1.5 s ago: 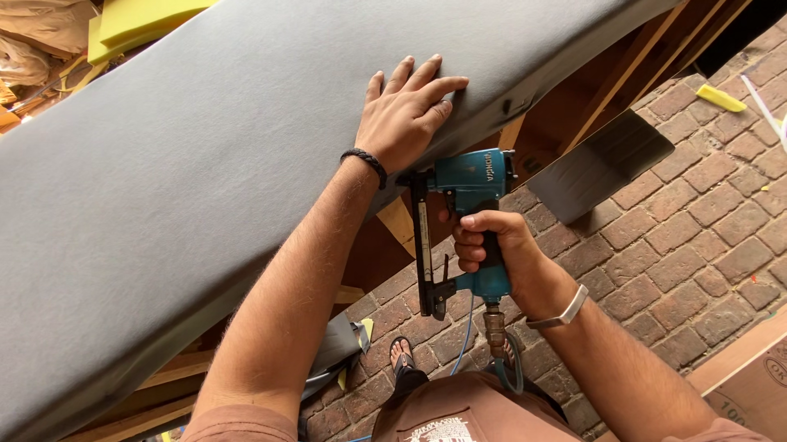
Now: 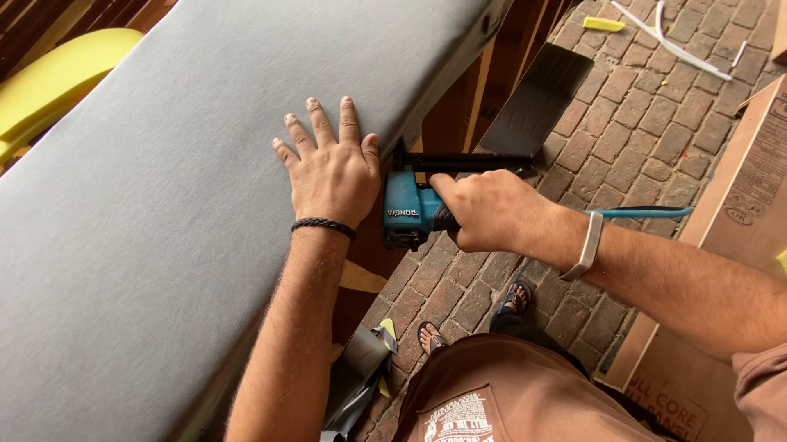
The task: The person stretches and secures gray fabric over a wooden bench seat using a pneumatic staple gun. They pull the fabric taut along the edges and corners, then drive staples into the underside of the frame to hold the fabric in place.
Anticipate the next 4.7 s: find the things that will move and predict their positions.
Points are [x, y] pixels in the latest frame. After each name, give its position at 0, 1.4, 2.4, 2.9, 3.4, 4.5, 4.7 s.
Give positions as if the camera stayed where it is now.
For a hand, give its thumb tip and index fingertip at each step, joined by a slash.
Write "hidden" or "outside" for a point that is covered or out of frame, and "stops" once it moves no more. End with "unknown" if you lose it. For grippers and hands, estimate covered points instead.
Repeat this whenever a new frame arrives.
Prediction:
teal pneumatic staple gun: [449, 203] [415, 260] [358, 343] [374, 330] [411, 273] [385, 344] [397, 380]
left hand: [371, 133]/[341, 99] [266, 200]/[240, 172] [207, 256]/[170, 226] [209, 254]/[177, 225] [219, 258]/[187, 230] [169, 351]/[137, 310] outside
right hand: [471, 221]/[451, 189] [412, 279]/[399, 281] [346, 373]/[328, 369] [357, 375]/[358, 358] [420, 303]/[381, 270] [401, 392]/[393, 352] [403, 439]/[390, 390]

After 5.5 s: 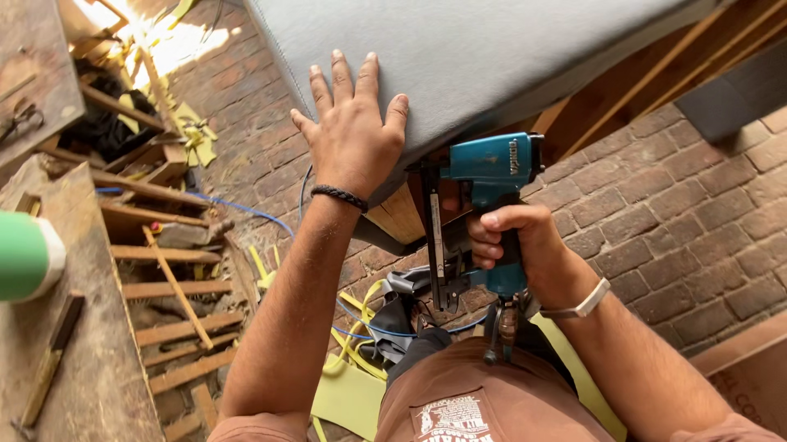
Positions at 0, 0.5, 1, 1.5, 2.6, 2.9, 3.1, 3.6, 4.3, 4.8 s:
teal pneumatic staple gun: [486, 209] [529, 206] [561, 156] [561, 162] [426, 33] [413, 28] stops
gray upholstery fabric: [443, 61] [443, 61] [443, 61] [443, 61] [407, 101] [381, 85] outside [381, 37] [405, 102] [397, 103]
left hand: [401, 101]/[368, 59] [428, 108]/[396, 56] [499, 104]/[488, 39] [500, 86]/[489, 38] [368, 219]/[376, 219] [380, 225]/[379, 228] [397, 230]/[389, 221] [391, 223]/[398, 210] [394, 228]/[398, 231] [363, 205]/[357, 184]
right hand: [490, 219]/[457, 210] [509, 230]/[519, 210] [570, 166]/[566, 121] [576, 175]/[572, 139] [380, 93]/[389, 52] [320, 164]/[331, 129] [329, 154]/[341, 126] [337, 187]/[337, 145] [371, 224]/[397, 220] [386, 223]/[392, 215]

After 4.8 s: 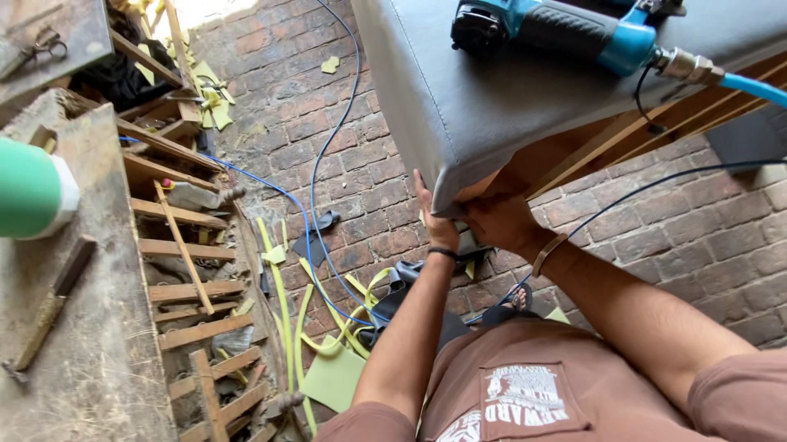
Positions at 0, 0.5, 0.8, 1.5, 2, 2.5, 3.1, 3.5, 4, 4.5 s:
teal pneumatic staple gun: [559, 25] [559, 25] [559, 25] [602, 96] [493, 240] [497, 247] [556, 39] [564, 41] stops
gray upholstery fabric: [492, 86] [485, 75] [499, 62] [464, 51] [477, 52] [473, 59] [467, 73] [486, 84] [482, 71] [486, 52]
left hand: [422, 192]/[415, 169] [448, 214]/[454, 203] [458, 213]/[463, 205] [444, 200]/[451, 190] [441, 199]/[455, 182] [408, 210]/[434, 200] [472, 211]/[450, 224] [478, 220]/[467, 222] [460, 193]/[478, 194] [487, 194]/[506, 163]
right hand: [455, 214]/[459, 206] [464, 210]/[477, 211] [478, 209]/[483, 204] [580, 151]/[635, 72] [504, 268]/[488, 221] [506, 277]/[496, 226] [513, 83]/[553, 3] [459, 219]/[489, 205] [473, 213]/[488, 218] [494, 196]/[507, 194]

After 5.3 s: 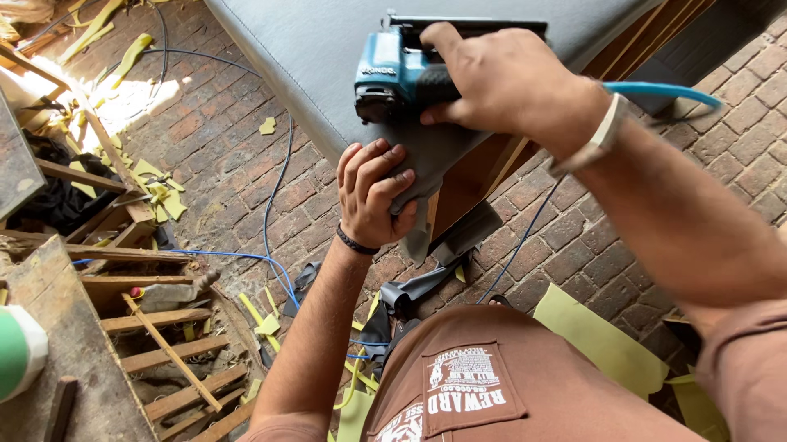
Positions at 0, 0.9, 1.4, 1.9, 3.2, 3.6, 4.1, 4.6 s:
teal pneumatic staple gun: [430, 74] [486, 253] [484, 277] [476, 265] [467, 266] [506, 297] [611, 302] [678, 242]
gray upholstery fabric: [381, 80] [389, 78] [375, 98] [392, 100] outside stops
left hand: [416, 197]/[408, 174] [413, 198]/[405, 173] [376, 222]/[335, 176] [420, 216]/[376, 198] [368, 231]/[369, 192] [348, 209]/[327, 178] [482, 154]/[445, 64] outside
right hand: [434, 122]/[440, 33] [487, 274]/[471, 225] [489, 314]/[473, 243] [487, 274]/[467, 235] [482, 289]/[466, 243] [506, 323]/[524, 278] [592, 321]/[616, 316] [654, 258]/[664, 260]

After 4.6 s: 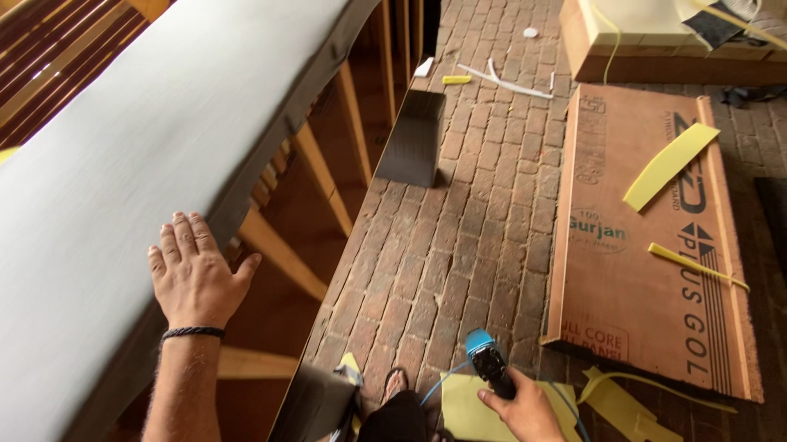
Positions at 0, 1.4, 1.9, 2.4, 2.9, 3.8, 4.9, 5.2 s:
teal pneumatic staple gun: [491, 365] [472, 139] outside outside outside outside outside outside
gray upholstery fabric: [141, 184] [141, 184] [141, 184] [141, 184] [141, 184] [141, 184] [323, 20] [339, 8]
left hand: [256, 256]/[191, 213] [341, 10]/outside outside outside outside outside outside/[435, 21] [430, 13]/[432, 29]
right hand: [482, 394]/[496, 382] [481, 164]/[481, 156] outside outside outside outside [440, 46]/[442, 47] [448, 16]/[445, 20]

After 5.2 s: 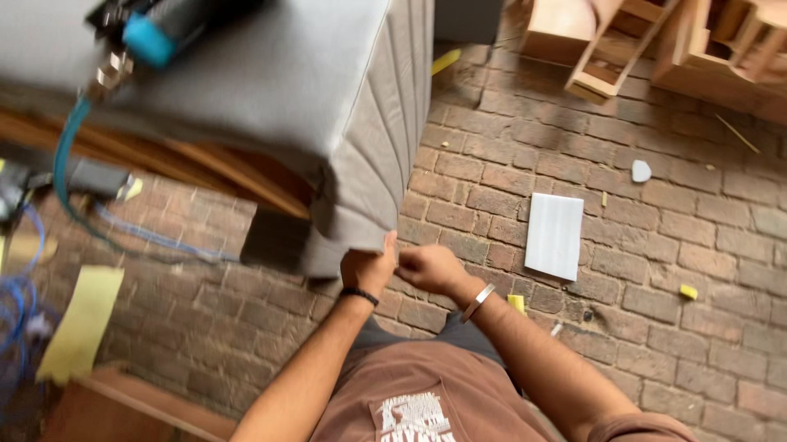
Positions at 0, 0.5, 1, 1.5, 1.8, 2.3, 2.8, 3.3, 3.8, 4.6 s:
teal pneumatic staple gun: [172, 18] [172, 18] [172, 18] [172, 18] [172, 18] [182, 10] [237, 101] [368, 269] [343, 249] [355, 180]
gray upholstery fabric: [258, 92] [311, 106] [281, 104] [230, 86] [160, 38] [129, 36] [161, 37] [188, 56] [185, 57] [105, 73]
left hand: [396, 238]/[386, 243] [398, 237]/[385, 243] [369, 244]/[351, 256] [352, 207]/[335, 182] [350, 216]/[346, 209] [360, 200]/[364, 197] [355, 200]/[336, 200] [345, 202]/[339, 196] [342, 201]/[344, 194] [291, 260]/[282, 231]
right hand: [398, 268]/[401, 264] [340, 93]/[323, 63] [349, 91]/[327, 67] [351, 91]/[329, 68] [246, 123]/[265, 38] [177, 22]/outside [253, 113]/[258, 92] [369, 283]/[375, 254] [348, 262]/[346, 234] [350, 212]/[361, 150]

